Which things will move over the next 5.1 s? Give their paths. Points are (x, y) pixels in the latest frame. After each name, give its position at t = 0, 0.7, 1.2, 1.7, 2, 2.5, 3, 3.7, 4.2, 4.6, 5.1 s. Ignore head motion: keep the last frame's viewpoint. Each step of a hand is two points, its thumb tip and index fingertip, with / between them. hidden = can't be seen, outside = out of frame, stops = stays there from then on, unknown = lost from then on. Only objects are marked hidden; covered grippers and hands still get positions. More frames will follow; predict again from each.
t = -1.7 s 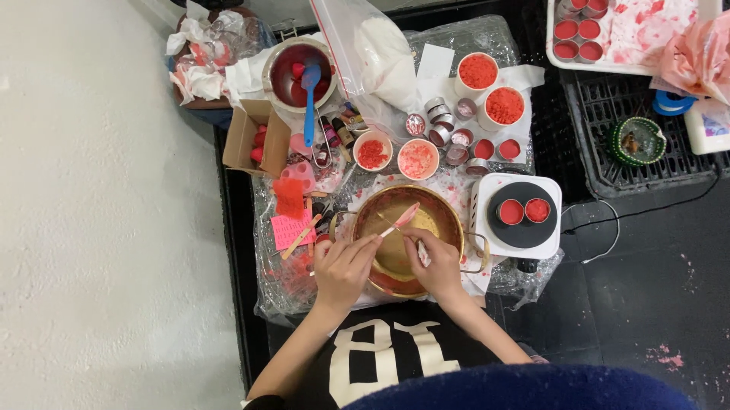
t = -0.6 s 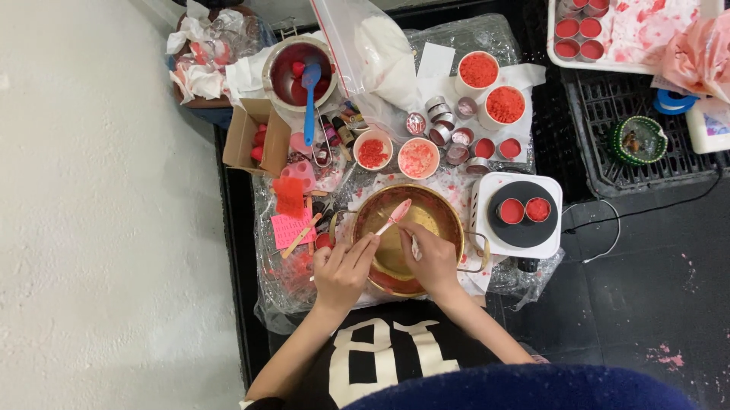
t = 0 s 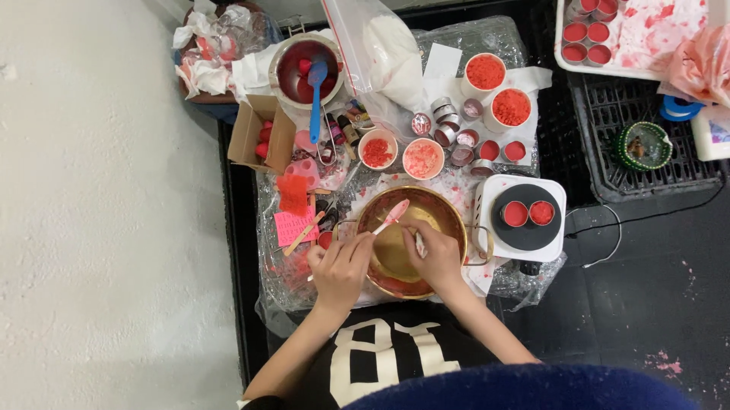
white plastic spoon coated in pink wax: (370, 237) (378, 239) (394, 243) (388, 249) (385, 254) (384, 258) (386, 256) (385, 254) (388, 248) stops
metal needle tool with pink handle: (408, 229) (410, 233) (414, 239) (413, 240) (411, 245) (414, 247) (412, 246) (415, 240) stops
crumpled white tissue: (420, 245) (424, 250) (427, 258) (428, 261) (429, 262) (432, 266) (431, 264) (436, 256) (430, 258) stops
left hand: (367, 244)/(369, 234) (380, 246)/(377, 228) (396, 235)/(398, 244) (393, 236)/(389, 256) (389, 235)/(381, 259) (389, 241)/(376, 264) (390, 240)/(382, 263) (390, 235)/(397, 249) (397, 237)/(406, 240) (397, 230)/(403, 237) (398, 231)/(397, 248)
right hand: (405, 231)/(406, 221) (408, 237)/(408, 229) (409, 242)/(413, 237) (411, 240)/(417, 238) (409, 248)/(414, 244) (412, 252)/(419, 250) (410, 249)/(420, 250) (417, 246)/(421, 241) (415, 247)/(412, 238) (413, 247)/(410, 236) (418, 243)/(411, 234)

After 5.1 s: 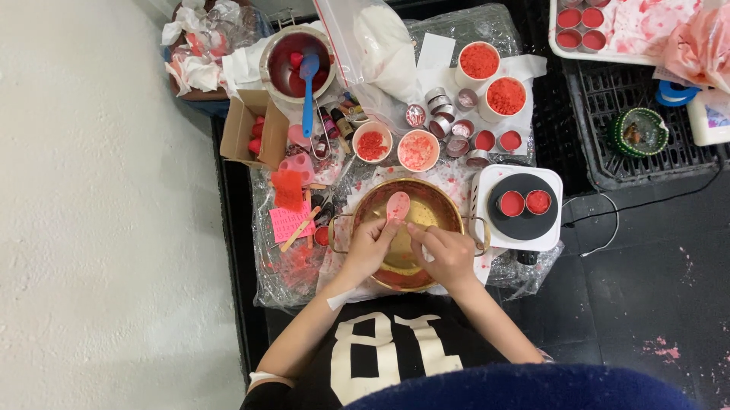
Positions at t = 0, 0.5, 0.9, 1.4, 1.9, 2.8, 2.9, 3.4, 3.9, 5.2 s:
metal needle tool with pink handle: (411, 229) (412, 231) (413, 229) (413, 225) (422, 222) (416, 223) (429, 213) (427, 212) (426, 213) (418, 215)
crumpled white tissue: (428, 253) (432, 254) (435, 246) (436, 246) (438, 239) (432, 240) (447, 230) (441, 226) (437, 230) (432, 230)
left hand: (396, 223)/(395, 241) (400, 230)/(403, 244) (400, 229)/(406, 239) (393, 230)/(404, 233) (394, 229)/(406, 231) (390, 225)/(399, 230) (389, 225)/(398, 229) (391, 221)/(398, 224) stops
right hand: (417, 236)/(410, 227) (417, 237)/(412, 231) (417, 237)/(416, 229) (421, 235)/(421, 225) (425, 225)/(425, 215) (425, 228)/(423, 217) (424, 228)/(419, 214) (420, 224)/(418, 214) (422, 219)/(419, 206) (418, 217)/(416, 206)

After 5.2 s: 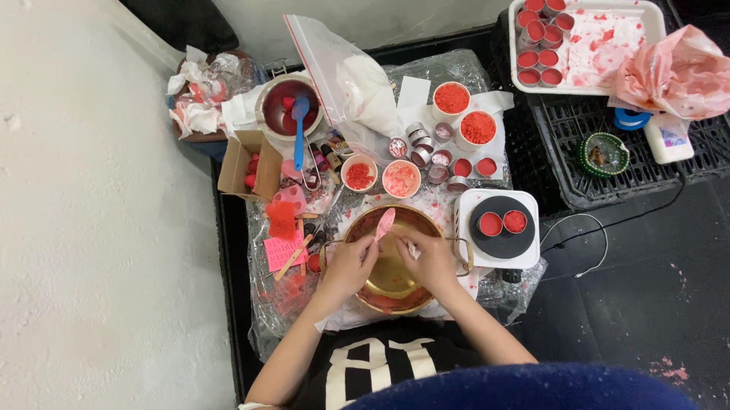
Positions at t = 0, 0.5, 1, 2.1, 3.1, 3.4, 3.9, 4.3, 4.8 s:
white plastic spoon coated in pink wax: (370, 249) (369, 247) (367, 243) (364, 248) (354, 256) (351, 255) stops
metal needle tool with pink handle: (399, 237) (399, 242) (398, 240) (406, 231) (394, 254) stops
left hand: (376, 245)/(376, 247) (379, 245)/(378, 249) (375, 240)/(376, 242) (371, 245)/(371, 254) (363, 255)/(363, 256) (358, 253)/(358, 248) stops
right hand: (399, 239)/(397, 229) (402, 246)/(401, 236) (399, 247)/(397, 237) (402, 235)/(400, 224) (399, 259)/(397, 252) stops

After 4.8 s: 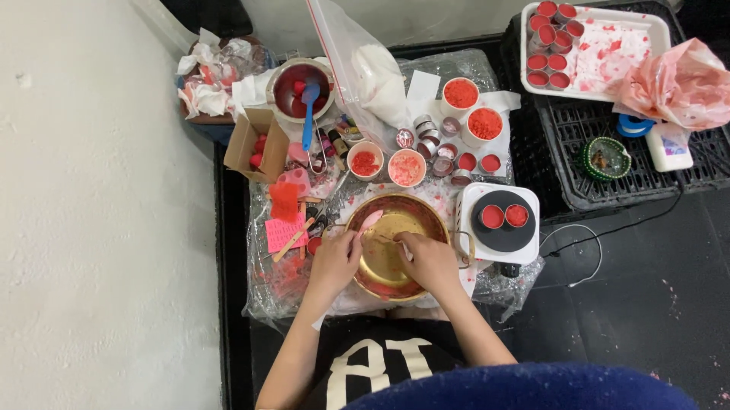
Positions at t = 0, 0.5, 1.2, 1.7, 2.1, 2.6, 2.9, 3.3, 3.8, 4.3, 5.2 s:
white plastic spoon coated in pink wax: (354, 239) (350, 257) (374, 259) (376, 253) (361, 237) (361, 241) (362, 244) (351, 243) (350, 253) (334, 251) (307, 252)
metal needle tool with pink handle: (395, 240) (401, 234) (404, 241) (405, 252) (417, 260) (422, 253) (416, 258) (415, 254) (425, 257) (420, 261) (416, 250)
crumpled white tissue: (407, 252) (418, 249) (430, 264) (419, 269) (431, 273) (436, 273) (430, 274) (428, 270) (442, 272) (438, 275) (439, 261)
left hand: (358, 240)/(356, 242) (355, 249)/(354, 231) (378, 265)/(369, 221) (394, 252)/(390, 239) (376, 244)/(382, 241) (383, 252)/(377, 244) (383, 259)/(378, 254) (378, 257)/(369, 245) (368, 264)/(364, 254) (342, 266)/(346, 246) (311, 254)/(301, 231)
right hand: (398, 249)/(399, 240) (404, 241)/(405, 233) (415, 252)/(408, 240) (407, 258)/(411, 249) (419, 266)/(419, 257) (431, 264)/(424, 254) (424, 266)/(418, 257) (420, 266)/(416, 254) (428, 270)/(426, 255) (418, 278)/(417, 262) (418, 257)/(418, 245)

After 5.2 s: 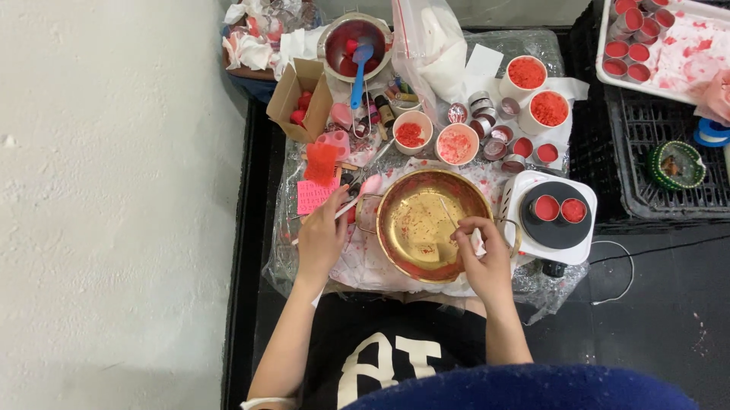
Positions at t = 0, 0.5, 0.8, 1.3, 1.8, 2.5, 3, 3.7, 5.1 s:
metal needle tool with pink handle: (457, 227) (433, 221) (437, 234) (432, 248) (489, 235) (594, 235) (596, 233) (638, 229) (600, 228)
crumpled white tissue: (478, 243) (428, 258) (391, 254) (355, 177) stops
left hand: (345, 214)/(339, 189) (421, 286)/(416, 252) (369, 252)/(368, 236) (338, 181)/(343, 161) (332, 194)/(336, 180) (401, 251)/(384, 214) (425, 269)/(401, 207) stops
right hand: (458, 234)/(460, 222) (431, 232)/(432, 227) (444, 233)/(437, 229) (431, 245)/(430, 234) (486, 232)/(472, 227) (602, 230)/(593, 230) (600, 228)/(592, 227) (649, 225)/(637, 223) (606, 225)/(596, 225)

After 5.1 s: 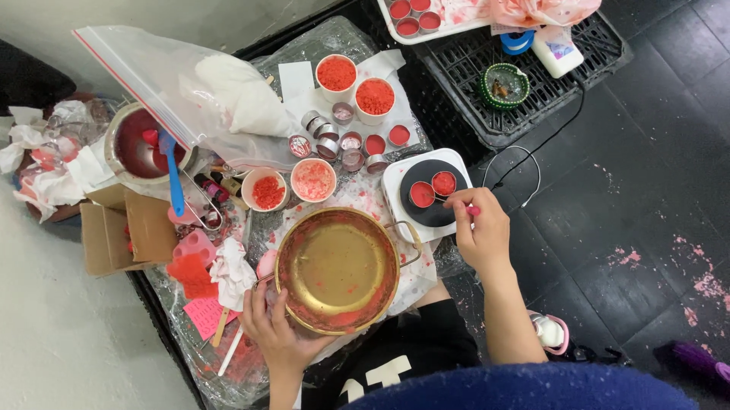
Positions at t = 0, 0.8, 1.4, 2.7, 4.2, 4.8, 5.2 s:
metal needle tool with pink handle: (456, 205) (456, 205) (461, 207) (491, 187) (496, 200) (477, 184) (453, 199)
right hand: (459, 199)/(453, 203) (455, 198)/(450, 199) (458, 199)/(454, 201) (495, 180)/(489, 184) (503, 196)/(488, 199) (482, 173)/(471, 186) (450, 192)/(446, 201)

